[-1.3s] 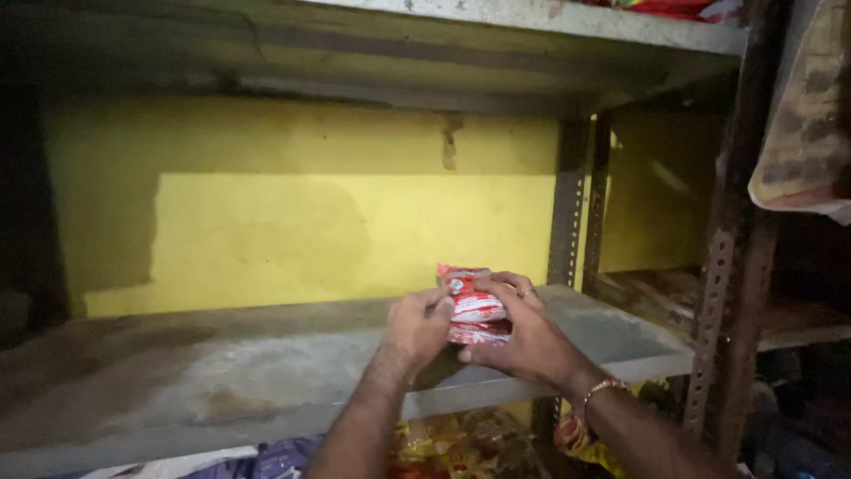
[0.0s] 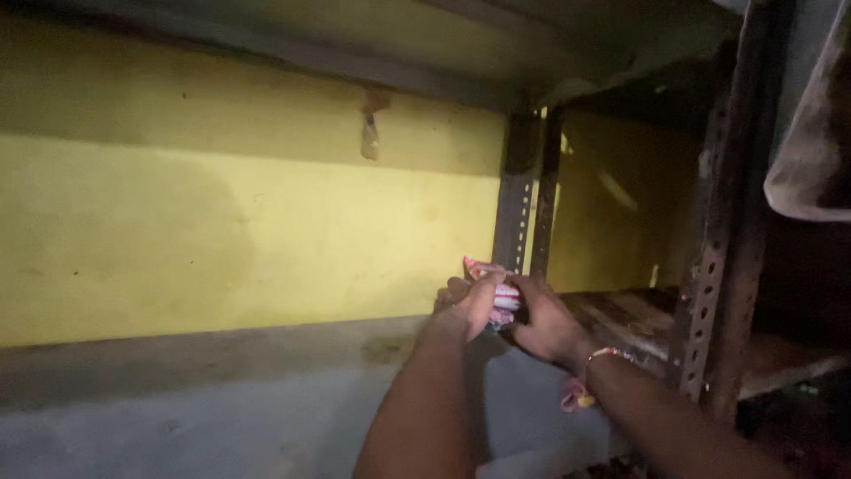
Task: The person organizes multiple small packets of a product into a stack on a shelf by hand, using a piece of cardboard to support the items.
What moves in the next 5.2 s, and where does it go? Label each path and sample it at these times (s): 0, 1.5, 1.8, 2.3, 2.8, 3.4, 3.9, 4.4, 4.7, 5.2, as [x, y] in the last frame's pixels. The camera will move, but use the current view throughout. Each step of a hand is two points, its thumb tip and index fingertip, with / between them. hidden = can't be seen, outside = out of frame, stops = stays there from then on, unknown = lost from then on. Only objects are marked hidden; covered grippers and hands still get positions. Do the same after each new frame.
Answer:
left hand: [501, 265]/[466, 283] [488, 316]/[482, 308] [490, 324]/[469, 308] [487, 324]/[493, 272] [482, 325]/[482, 278] [485, 316]/[470, 288] [487, 330]/[468, 300] [495, 334]/[465, 273] [494, 318]/[456, 258] [484, 321]/[458, 267]
right hand: [508, 326]/[511, 278] [512, 302]/[509, 286] [520, 287]/[514, 273] [510, 287]/[501, 290] [516, 280]/[511, 270] [514, 287]/[532, 297] [530, 267]/[535, 291] [507, 292]/[522, 297] [496, 316]/[523, 275] [510, 322]/[540, 281]

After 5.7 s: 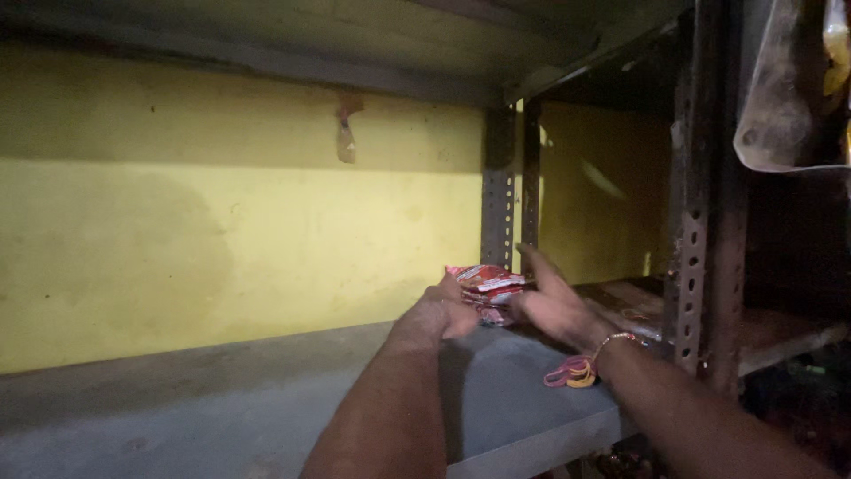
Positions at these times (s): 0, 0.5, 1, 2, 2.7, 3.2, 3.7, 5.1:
stack of red and white packets: [489, 293] [483, 291] [469, 289] [469, 289] hidden hidden hidden hidden
left hand: [471, 316]/[448, 289] [472, 315]/[459, 299] [479, 337]/[448, 287] unknown
right hand: [503, 306]/[519, 244] [491, 284]/[496, 281] [514, 259]/[529, 255] unknown

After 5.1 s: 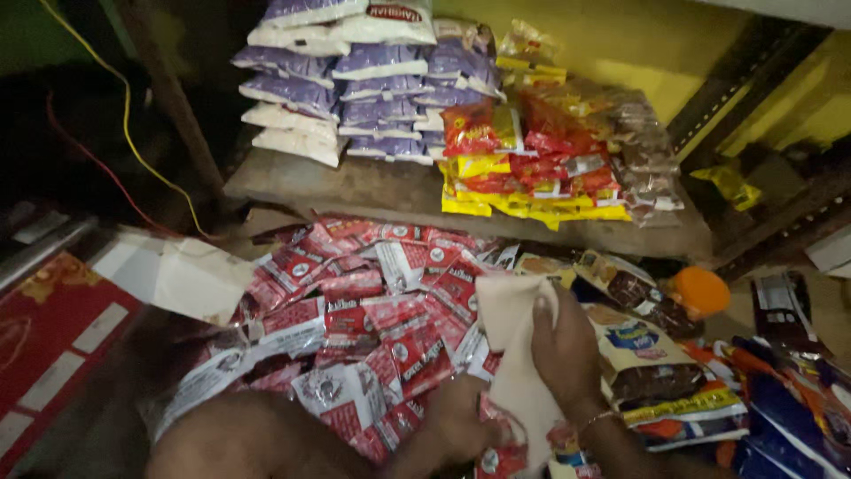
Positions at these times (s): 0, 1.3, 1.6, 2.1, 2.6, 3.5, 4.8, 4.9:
bunch of red packets: [495, 439] hidden hidden [421, 339] [425, 325] [456, 359] [455, 344] [460, 339]
beige cloth-like sheet: [519, 353] [476, 329] [504, 328] [510, 340] [509, 331] [484, 300] stops
left hand: [508, 426]/[500, 395] [421, 313]/[461, 309] [460, 321]/[505, 336] [392, 292]/[414, 295] [444, 352]/[408, 311] [430, 311]/[435, 304] [409, 310]/[405, 285] [418, 336]/[395, 316]
right hand: [543, 300]/[553, 286] [437, 361]/[454, 318] [472, 313]/[480, 287] [501, 323]/[513, 308] [482, 334]/[507, 301] [461, 351]/[459, 343] [479, 332]/[481, 327] [491, 328]/[487, 326]

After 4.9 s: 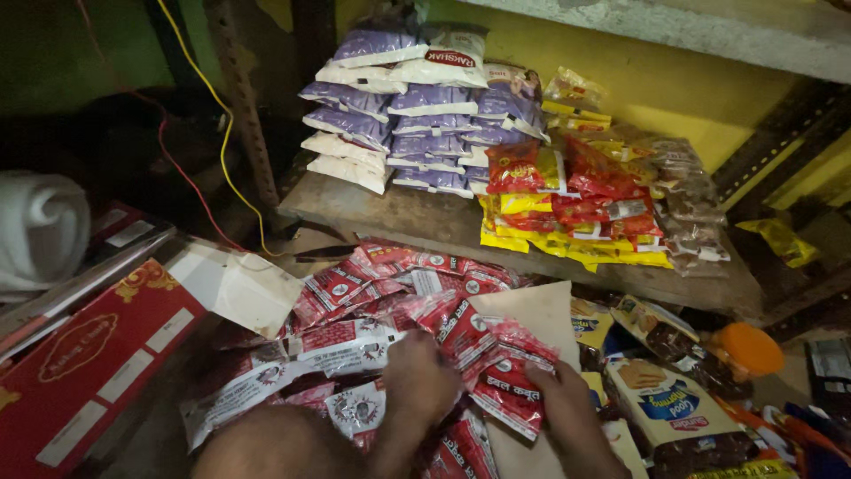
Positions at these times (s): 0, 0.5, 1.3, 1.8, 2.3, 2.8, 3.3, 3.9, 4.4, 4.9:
bunch of red packets: [499, 373] [514, 353] [507, 373] [515, 373] [491, 367] [511, 382] [534, 402] [566, 403] [528, 416] [600, 308]
left hand: [457, 364]/[435, 342] [498, 393]/[485, 351] [468, 332]/[510, 346] [490, 376]/[506, 347] [487, 350]/[520, 361] [511, 376]/[542, 381] [536, 398]/[539, 367] [517, 362]/[525, 338] [497, 354]/[527, 355] [681, 269]/[675, 255]
right hand: [531, 364]/[526, 362] [561, 363]/[543, 348] [544, 364]/[531, 351] [550, 353]/[544, 341] [513, 355]/[512, 320] [518, 401]/[535, 349] [556, 392]/[555, 368] [584, 393]/[583, 373] [534, 408]/[536, 384] [623, 306]/[635, 308]

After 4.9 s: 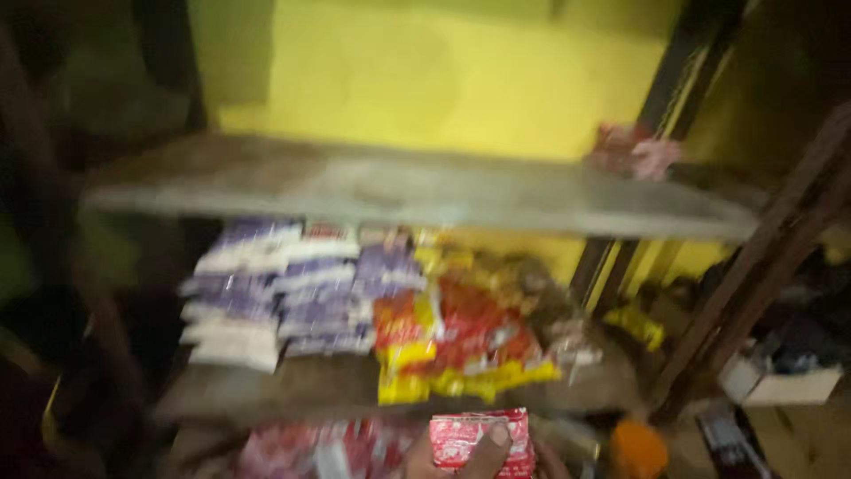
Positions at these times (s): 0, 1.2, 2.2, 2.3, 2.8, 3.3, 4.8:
bunch of red packets: [479, 444] [583, 190] [599, 187] [598, 183] [593, 178] [586, 166] [586, 166]
left hand: [498, 415]/[500, 396] [608, 153]/[576, 156] [632, 194]/[611, 161] [635, 201]/[616, 162] [633, 197]/[610, 158] [660, 177]/[624, 128] outside
right hand: [511, 427]/[525, 423] [688, 156]/[709, 159] [665, 174]/[688, 165] [665, 176]/[688, 169] [682, 163]/[700, 154] [696, 152]/[711, 140] outside

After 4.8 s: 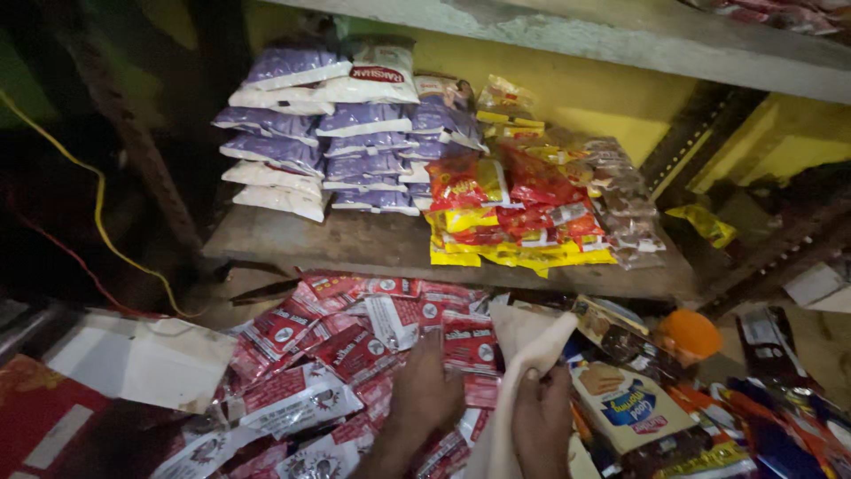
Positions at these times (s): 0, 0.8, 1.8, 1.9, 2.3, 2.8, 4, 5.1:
beige cloth-like sheet: [519, 379] [447, 352] [490, 381] [489, 376] [489, 381] [547, 381] [442, 379] outside
small bunch of red packets: [469, 357] [501, 398] hidden hidden hidden [424, 344] hidden [448, 393]
left hand: [459, 370]/[437, 336] [424, 355]/[452, 349] [438, 345]/[423, 318] [438, 336]/[420, 308] [447, 339]/[436, 335] [432, 404]/[423, 337] [403, 361]/[434, 354] [455, 372]/[437, 352]
right hand: [533, 370]/[538, 365] [422, 359]/[446, 317] [525, 371]/[531, 372] [519, 376]/[529, 364] [519, 380]/[530, 369] [605, 354]/[579, 365] [419, 434]/[423, 394] [470, 404]/[467, 372]

